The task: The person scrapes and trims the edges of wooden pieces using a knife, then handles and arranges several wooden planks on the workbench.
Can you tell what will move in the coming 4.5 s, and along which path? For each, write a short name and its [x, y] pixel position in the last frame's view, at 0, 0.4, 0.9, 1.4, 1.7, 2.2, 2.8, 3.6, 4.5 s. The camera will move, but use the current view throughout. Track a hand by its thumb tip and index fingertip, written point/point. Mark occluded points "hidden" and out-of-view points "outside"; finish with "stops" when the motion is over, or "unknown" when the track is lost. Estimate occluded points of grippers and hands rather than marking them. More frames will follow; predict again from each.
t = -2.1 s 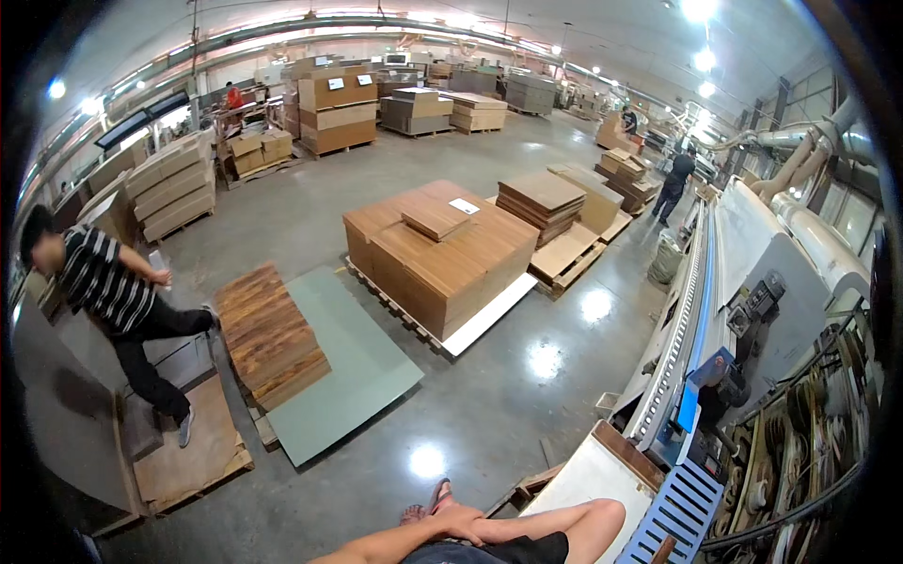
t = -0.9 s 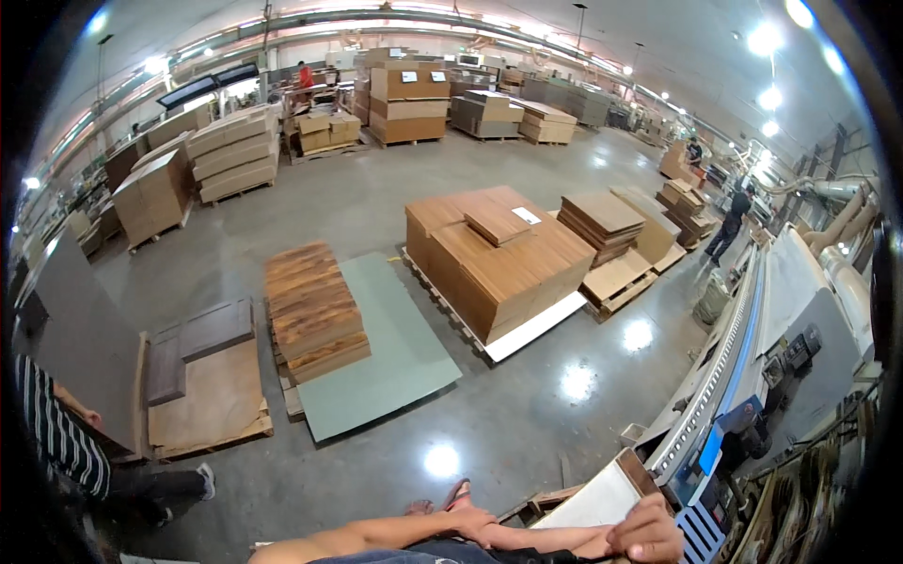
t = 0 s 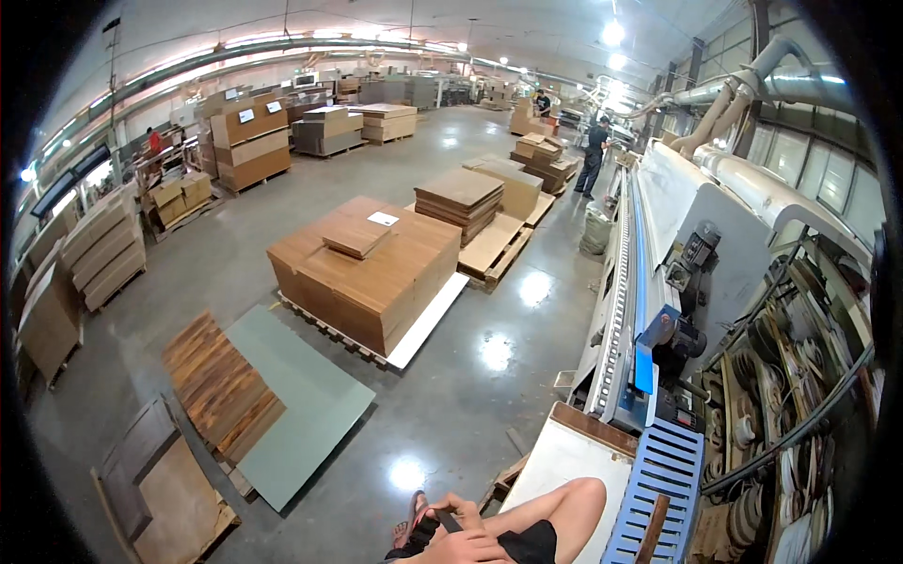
left hand: outside outside outside [493, 552]/[514, 545] [483, 540]/[494, 528] [504, 557]/[513, 549] [606, 535]/[621, 511] outside/[607, 559] outside
right hand: [428, 515]/[431, 510] [443, 529]/[440, 523] [441, 512]/[435, 505] [436, 528]/[429, 517] [474, 529]/[460, 509] [681, 282]/[647, 260] [772, 356]/[757, 330] [783, 384]/[745, 350] [504, 503]/[515, 501]

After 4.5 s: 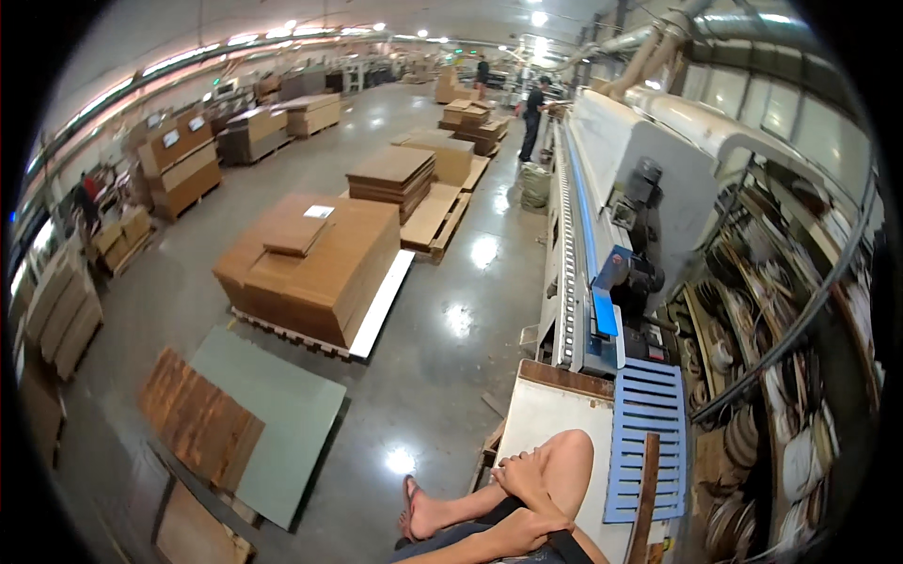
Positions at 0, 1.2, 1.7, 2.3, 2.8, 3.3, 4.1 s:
left hand: [549, 533]/[569, 524] [540, 535]/[554, 531] [542, 539]/[555, 537] [544, 537]/[556, 535] [550, 521]/[560, 514] [449, 516]/[467, 509] [495, 549]/[506, 544]
right hand: [494, 470]/[505, 466] [495, 468]/[503, 464] [496, 468]/[502, 465] [500, 468]/[505, 465] [532, 429]/[518, 419] [492, 524]/[481, 506] outside

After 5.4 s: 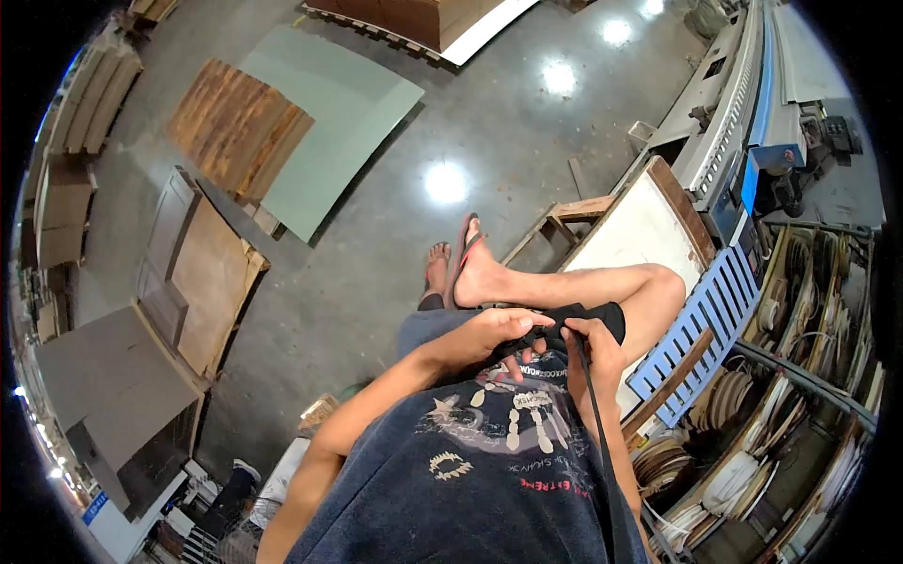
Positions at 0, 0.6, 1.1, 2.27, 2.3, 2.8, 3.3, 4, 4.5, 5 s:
left hand: [531, 318]/[549, 326] [523, 315]/[537, 332] [531, 336]/[545, 324] [540, 330]/[555, 329] [542, 329]/[557, 330] [533, 328]/[540, 344] [535, 336]/[536, 335] [545, 370]/[533, 383] [555, 365]/[536, 378] [560, 362]/[534, 368]
right hand: [567, 333]/[572, 322] [544, 341]/[550, 338] [555, 365]/[542, 352] [545, 335]/[555, 332] [545, 334]/[555, 331] [539, 343]/[547, 341] [541, 346]/[549, 347] [534, 389]/[549, 392] [556, 381]/[567, 380] [552, 378]/[566, 381]

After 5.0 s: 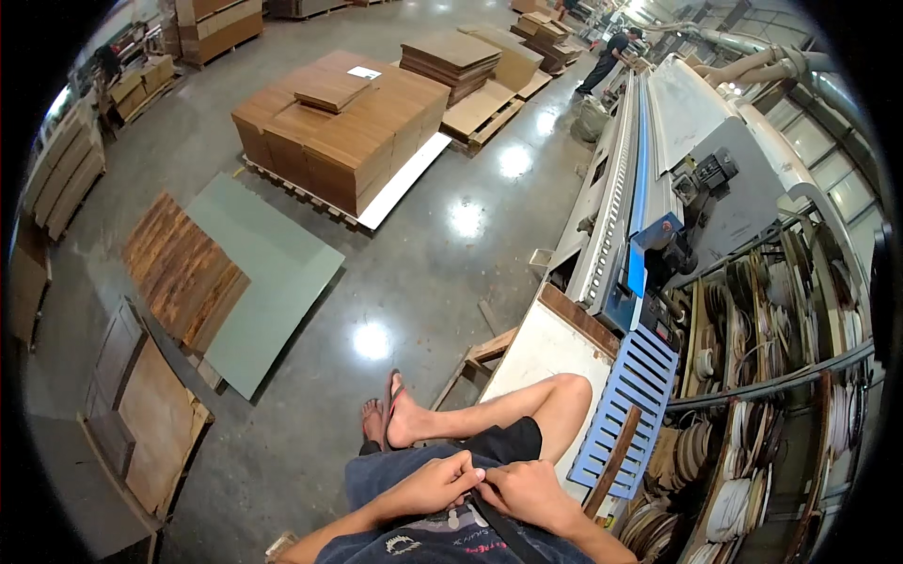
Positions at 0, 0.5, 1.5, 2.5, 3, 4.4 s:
left hand: [483, 470]/[464, 480] [481, 469]/[477, 476] [468, 505]/[473, 498] [443, 454]/[440, 449] [442, 450]/[440, 443] [439, 450]/[437, 441]
right hand: [480, 484]/[496, 485] [477, 489]/[490, 485] [498, 444]/[503, 442] [516, 425]/[525, 419] stops

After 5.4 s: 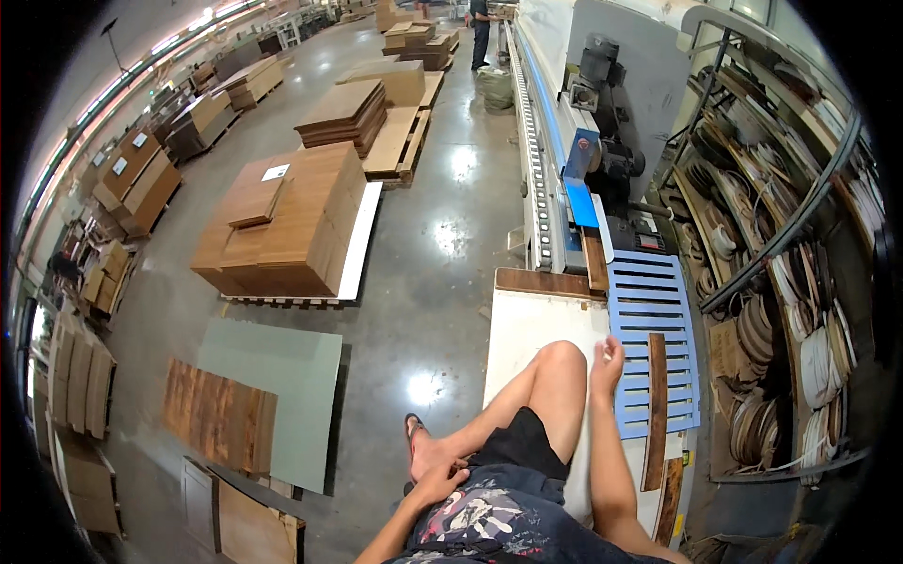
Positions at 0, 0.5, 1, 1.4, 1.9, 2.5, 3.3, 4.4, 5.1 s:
narrow dark wood-grain plank: [595, 262] [596, 282] [601, 324] [476, 406] [409, 446] [360, 452] [404, 464] [395, 477] [395, 493]
red and black utility knife: hidden hidden [656, 484] [656, 484] [597, 514] [520, 430] [344, 457] [357, 469] [350, 516]
left hand: [466, 471]/[464, 464] [462, 469]/[458, 461] [507, 444]/[510, 416] [512, 454]/[539, 435] [427, 448]/[416, 439] [384, 450]/[367, 433] [440, 459]/[417, 447] [445, 483]/[419, 465] [442, 492]/[417, 472]
right hand: [598, 344]/[607, 337] [610, 317]/[603, 319] [629, 402]/[625, 396] [560, 442]/[535, 446] [585, 527]/[605, 518] [552, 443]/[554, 420] [454, 483]/[459, 450] [455, 490]/[462, 460] [458, 504]/[459, 474]

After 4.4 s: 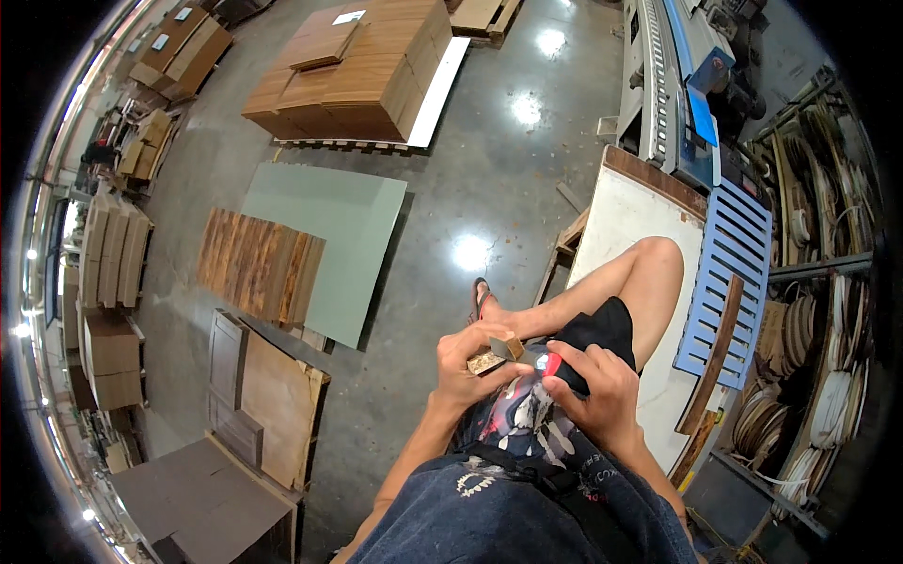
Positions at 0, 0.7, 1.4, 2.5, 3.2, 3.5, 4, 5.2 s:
narrow dark wood-grain plank: [494, 357] [486, 369] [485, 357] [491, 390] [470, 377] [468, 379] [467, 384] [467, 390]
red and black utility knife: [550, 364] [552, 454] [597, 357] [579, 340] [522, 390] [514, 391] [515, 398] [510, 403]
left hand: [529, 369]/[505, 343] [523, 379]/[500, 351] [526, 366]/[497, 346] [527, 393]/[512, 374] [517, 395]/[485, 360] [515, 392]/[482, 360] [515, 395]/[484, 365] [515, 399]/[491, 372]
right hand: [543, 381]/[558, 346] [540, 398]/[550, 363] [542, 384]/[553, 349] [544, 358]/[554, 332] [531, 396]/[542, 365] [530, 397]/[543, 368] [531, 402]/[545, 373] [532, 406]/[545, 376]

